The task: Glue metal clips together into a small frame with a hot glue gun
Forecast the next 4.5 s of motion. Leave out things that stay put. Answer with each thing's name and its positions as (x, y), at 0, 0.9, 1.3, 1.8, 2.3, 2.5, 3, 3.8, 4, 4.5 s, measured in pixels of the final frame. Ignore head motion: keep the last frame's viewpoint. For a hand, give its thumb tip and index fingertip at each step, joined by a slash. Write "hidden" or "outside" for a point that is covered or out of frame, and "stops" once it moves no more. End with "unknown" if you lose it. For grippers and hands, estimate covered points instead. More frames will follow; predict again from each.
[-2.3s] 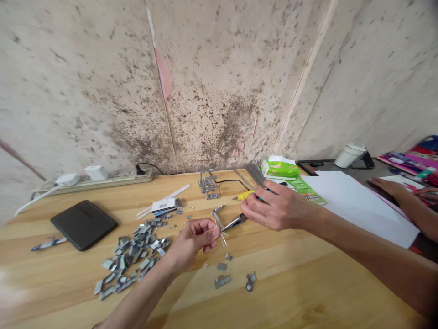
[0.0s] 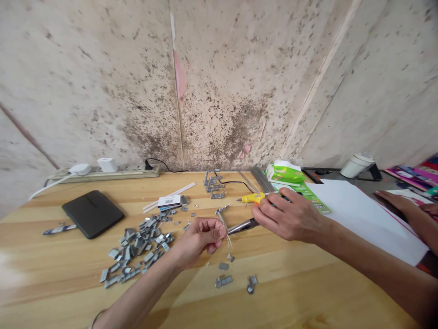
needle-nose pliers with black and teal handles: (253, 222) (254, 225) (253, 229) (247, 230) (253, 226) (250, 230) (250, 234) (253, 236) (254, 232) (253, 232)
small bunch of thin white sticks: (228, 238) (228, 238) (222, 224) (217, 223) (227, 248) (226, 252) (226, 257) (225, 230) (227, 234) (228, 258)
left hand: (230, 232)/(221, 240) (231, 236)/(223, 245) (223, 228)/(221, 238) (220, 219)/(214, 231) (230, 241)/(220, 250) (231, 245)/(219, 253) (232, 251)/(221, 257) (228, 228)/(221, 239) (228, 228)/(218, 239) (235, 249)/(221, 259)
right hand: (262, 215)/(255, 210) (264, 215)/(257, 214) (270, 240)/(257, 239) (262, 243)/(247, 235) (263, 215)/(255, 214) (258, 219)/(252, 217) (256, 222)/(251, 220) (265, 245)/(251, 240) (266, 236)/(254, 229) (263, 221)/(252, 221)

